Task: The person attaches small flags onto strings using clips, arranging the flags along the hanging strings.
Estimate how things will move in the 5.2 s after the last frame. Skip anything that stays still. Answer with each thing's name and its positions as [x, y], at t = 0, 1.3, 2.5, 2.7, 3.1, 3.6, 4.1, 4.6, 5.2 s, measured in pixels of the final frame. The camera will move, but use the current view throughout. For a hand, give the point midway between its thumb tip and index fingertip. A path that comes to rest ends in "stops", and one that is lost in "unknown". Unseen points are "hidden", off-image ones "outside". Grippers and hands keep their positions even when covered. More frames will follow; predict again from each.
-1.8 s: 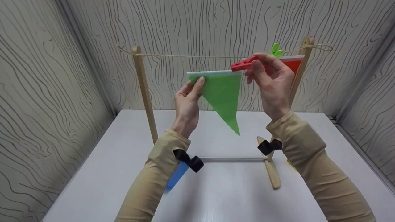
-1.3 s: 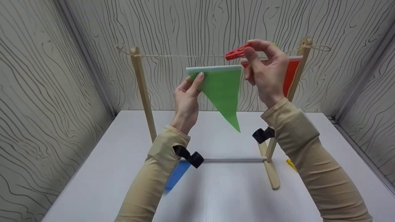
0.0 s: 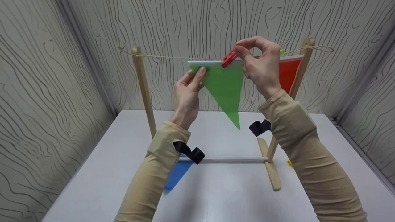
left hand: [209, 74] [210, 75] [208, 72] [209, 72] [205, 75] [189, 105] [178, 147] [178, 159] [180, 165]
right hand: [239, 53] [233, 57] [228, 58] [228, 58] [232, 57] [246, 78] [270, 127] [282, 150] [305, 163]

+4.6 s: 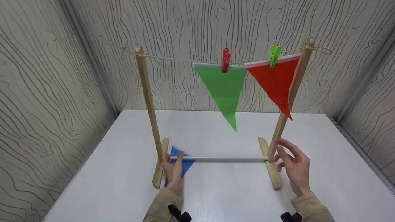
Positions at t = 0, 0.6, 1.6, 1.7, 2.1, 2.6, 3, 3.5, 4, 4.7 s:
blue triangular flag: [184, 163] [184, 163] [186, 166] [187, 167] [190, 174] [190, 178] [188, 179] [186, 177] [186, 175] [188, 160]
yellow clothespin: [295, 165] [295, 165] [295, 165] [295, 165] [295, 165] [297, 166] [297, 166] [297, 164] [298, 162] [295, 155]
left hand: [179, 158] [181, 164] [187, 169] [188, 170] [191, 171] [192, 172] [192, 171] [190, 169] [190, 165] [188, 154]
right hand: [282, 150] [305, 163] [307, 172] [307, 172] [306, 173] [305, 173] [305, 173] [306, 172] [306, 170] [303, 163]

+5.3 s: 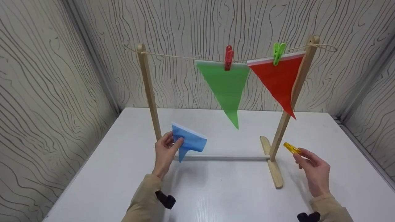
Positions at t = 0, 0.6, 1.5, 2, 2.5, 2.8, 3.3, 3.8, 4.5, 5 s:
blue triangular flag: [187, 141] [182, 133] [180, 118] [180, 112] [179, 107] [180, 102] [177, 92] [175, 89] [175, 83] [175, 81]
yellow clothespin: [292, 149] [283, 142] [268, 125] [255, 111] [240, 96] [231, 89] [216, 77] [203, 62] [188, 47] [179, 48]
left hand: [185, 140] [181, 130] [173, 111] [172, 104] [170, 96] [169, 92] [166, 85] [164, 80] [161, 74] [162, 71]
right hand: [300, 156] [292, 151] [278, 133] [266, 119] [252, 104] [243, 96] [228, 82] [215, 66] [197, 50] [188, 47]

